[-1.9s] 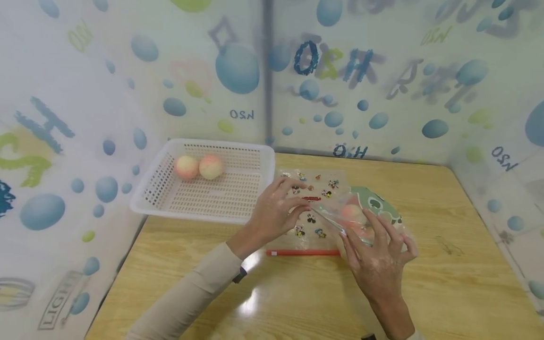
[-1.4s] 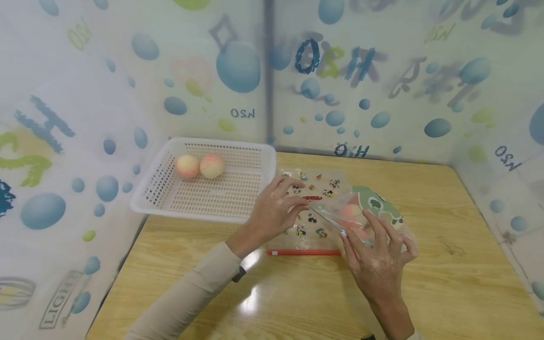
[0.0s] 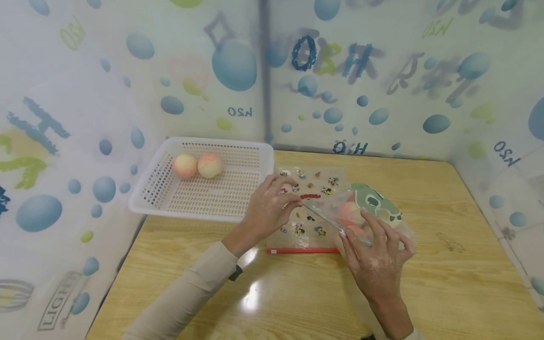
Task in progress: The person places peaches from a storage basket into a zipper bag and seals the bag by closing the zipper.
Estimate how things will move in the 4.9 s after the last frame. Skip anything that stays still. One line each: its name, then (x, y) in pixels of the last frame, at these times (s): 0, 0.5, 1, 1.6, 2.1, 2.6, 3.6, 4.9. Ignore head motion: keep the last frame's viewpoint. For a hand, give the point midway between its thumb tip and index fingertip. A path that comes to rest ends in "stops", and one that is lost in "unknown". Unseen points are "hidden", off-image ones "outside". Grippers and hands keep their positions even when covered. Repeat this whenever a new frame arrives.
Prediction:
right hand: (341, 232) (342, 233) (343, 234) (342, 233) (344, 233) (345, 235) (351, 235) (352, 235)

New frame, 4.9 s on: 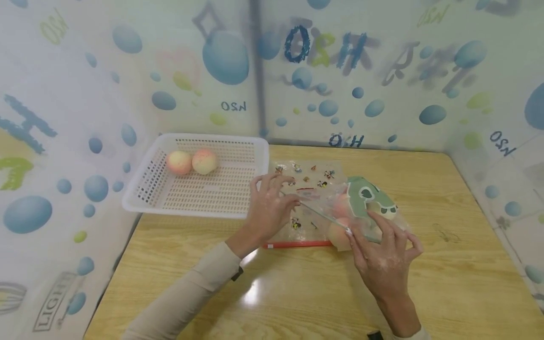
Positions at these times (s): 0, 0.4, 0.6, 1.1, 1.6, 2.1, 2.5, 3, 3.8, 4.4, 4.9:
clear zipper bag with green cartoon print and peaches: (358, 208) (357, 208) (357, 208) (356, 208) (358, 209) (357, 209) (356, 210) (356, 211) (355, 213) (348, 222) (345, 226)
left hand: (293, 200) (292, 200) (292, 200) (291, 199) (290, 198) (290, 198) (288, 198) (287, 198) (285, 200) (276, 215) (280, 222)
right hand: (347, 229) (350, 228) (351, 228) (353, 231) (356, 234) (360, 237) (363, 239) (365, 240) (367, 250) (336, 282) (321, 278)

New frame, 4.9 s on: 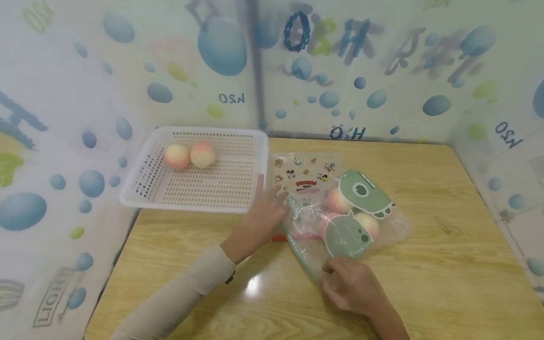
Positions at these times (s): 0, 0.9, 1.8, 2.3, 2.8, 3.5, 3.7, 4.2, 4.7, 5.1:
clear zipper bag with green cartoon print and peaches: (345, 220) (349, 219) (383, 192) (409, 183) (410, 187) (415, 191) stops
clear Mickey bag with red zipper: (305, 189) (305, 189) (305, 189) (305, 189) (305, 189) (317, 199) (319, 198) (322, 197) (321, 196) (314, 195)
left hand: (279, 216) (283, 234) (276, 228) (275, 228) (275, 229) (278, 237) (277, 239) (274, 232) (276, 226) (277, 218)
right hand: (321, 272) (321, 230) (371, 211) (401, 200) (401, 214) (398, 217) (396, 219) (366, 225) (331, 240) (343, 233)

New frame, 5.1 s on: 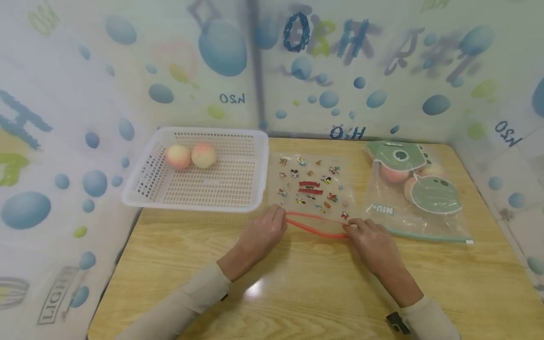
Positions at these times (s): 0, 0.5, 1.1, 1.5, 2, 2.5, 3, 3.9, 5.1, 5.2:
clear Mickey bag with red zipper: (313, 194) (319, 189) (321, 186) (321, 193) (316, 191) stops
pink and yellow peach: (203, 155) (203, 155) (203, 155) (203, 155) (203, 155) (203, 155) (204, 155) (205, 155) (224, 173) (227, 174)
left hand: (278, 217) (278, 215) (276, 203) (283, 198) (276, 190) (234, 162) (214, 151) (202, 156) (219, 176) (223, 177)
right hand: (343, 232) (353, 218) (359, 207) (343, 209) (339, 205) (340, 201) (340, 204) stops

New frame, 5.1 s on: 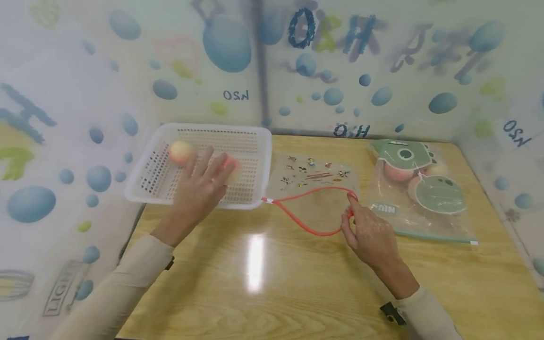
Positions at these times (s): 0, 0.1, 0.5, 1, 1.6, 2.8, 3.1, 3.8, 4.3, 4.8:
pink and yellow peach: (227, 170) (231, 171) (252, 181) (287, 209) (308, 228) (310, 208) stops
left hand: (222, 173) (226, 174) (244, 187) (280, 220) (298, 233) (283, 229) (269, 216) (242, 188) (229, 177) (222, 171)

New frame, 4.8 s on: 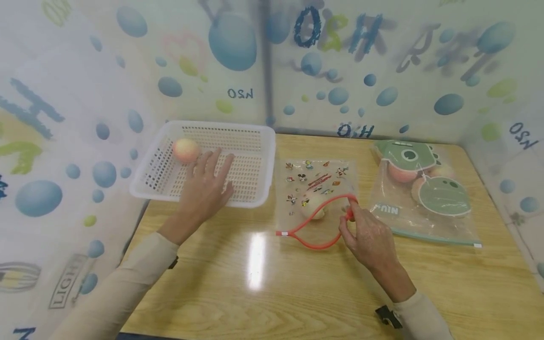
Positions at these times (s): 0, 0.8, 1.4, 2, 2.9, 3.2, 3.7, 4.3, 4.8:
pink and yellow peach: (186, 151) (186, 151) (186, 151) (184, 151) (185, 154) (188, 158) (191, 161) (200, 159) (213, 157)
left hand: (225, 169) (214, 161) (206, 154) (197, 159) (187, 157) (187, 156) (191, 161) (202, 158) (215, 159)

